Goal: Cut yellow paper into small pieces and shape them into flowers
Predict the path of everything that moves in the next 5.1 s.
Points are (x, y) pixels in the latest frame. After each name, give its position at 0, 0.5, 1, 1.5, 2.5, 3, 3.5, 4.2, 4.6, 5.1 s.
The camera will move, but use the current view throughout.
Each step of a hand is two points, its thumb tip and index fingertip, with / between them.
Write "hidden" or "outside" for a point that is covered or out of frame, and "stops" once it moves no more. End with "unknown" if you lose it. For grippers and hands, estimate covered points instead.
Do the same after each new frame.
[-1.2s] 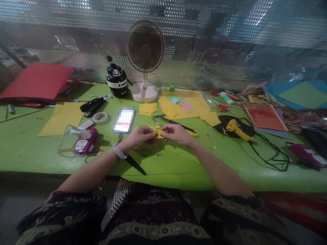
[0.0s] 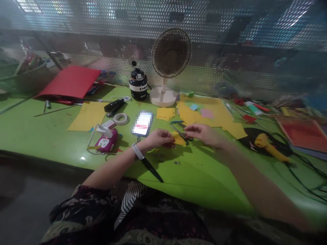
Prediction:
small stack of yellow paper cutouts: (178, 140) (180, 149) (178, 143) (175, 138) (173, 138) (174, 138) (171, 139) stops
black stapler: (114, 108) (113, 107) (108, 97) (198, 141) (188, 145) (192, 146) (187, 146) stops
left hand: (176, 141)/(173, 142) (181, 153)/(177, 151) (181, 151)/(177, 151) (173, 139)/(170, 139) (173, 141)/(172, 141) (176, 144)/(174, 142) (176, 145)/(173, 141) stops
right hand: (184, 134)/(184, 131) (126, 105)/(119, 105) (114, 99)/(110, 92) (196, 144)/(197, 138) (187, 147)/(182, 141) (179, 129)/(178, 131) (171, 126)/(172, 130) stops

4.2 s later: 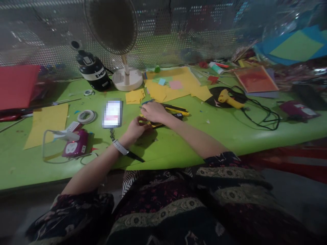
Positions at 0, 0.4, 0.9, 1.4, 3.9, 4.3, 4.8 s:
left hand: (151, 125)/(146, 121) (152, 125)/(146, 121) (151, 125)/(146, 121) (151, 125)/(146, 121) (149, 100)/(151, 95) (148, 122)/(150, 120) (155, 125)/(152, 120)
right hand: (142, 109)/(145, 111) (142, 109)/(145, 112) (143, 109)/(145, 112) (143, 110)/(145, 110) (142, 110)/(142, 110) (149, 111)/(146, 110) (158, 125)/(156, 122)

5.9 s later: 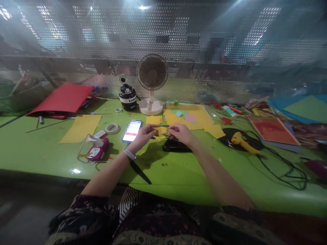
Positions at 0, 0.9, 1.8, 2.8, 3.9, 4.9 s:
right hand: (165, 130)/(168, 132) (162, 132)/(164, 133) (162, 133)/(164, 133) (163, 132)/(164, 133) (163, 132)/(165, 134) (163, 138)/(163, 134)

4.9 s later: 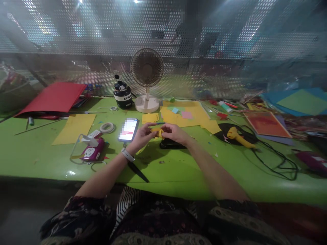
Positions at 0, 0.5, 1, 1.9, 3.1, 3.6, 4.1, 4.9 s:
left hand: (158, 132)/(157, 125) (158, 134)/(160, 127) (161, 139)/(161, 129) (160, 138)/(159, 126) (156, 134)/(157, 126) (154, 128)/(155, 127) (154, 129)/(155, 127) (156, 131)/(156, 126)
right hand: (160, 135)/(160, 131) (160, 136)/(157, 131) (161, 135)/(157, 133) (156, 133)/(161, 136) (162, 126)/(163, 129) (160, 130)/(160, 125) stops

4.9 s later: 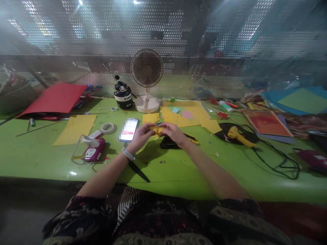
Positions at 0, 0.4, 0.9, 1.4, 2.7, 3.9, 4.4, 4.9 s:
left hand: (156, 131)/(156, 126) (155, 130)/(154, 125) (154, 129)/(154, 124) (155, 129)/(155, 122) (154, 129)/(151, 119) (152, 125)/(150, 123) (151, 124)/(155, 125) (151, 129)/(156, 126)
right hand: (160, 131)/(158, 127) (160, 130)/(159, 121) (160, 128)/(159, 125) (160, 128)/(159, 126) (158, 130)/(154, 128) (161, 128)/(157, 120) (159, 132)/(154, 127) (159, 130)/(155, 129)

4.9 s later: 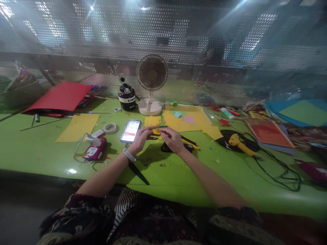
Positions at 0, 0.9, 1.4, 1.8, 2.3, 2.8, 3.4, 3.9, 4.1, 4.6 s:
right hand: (161, 132)/(157, 132) (163, 131)/(158, 128) (160, 133)/(157, 129) (166, 126)/(163, 124) (164, 129)/(162, 128) (164, 129)/(162, 129) stops

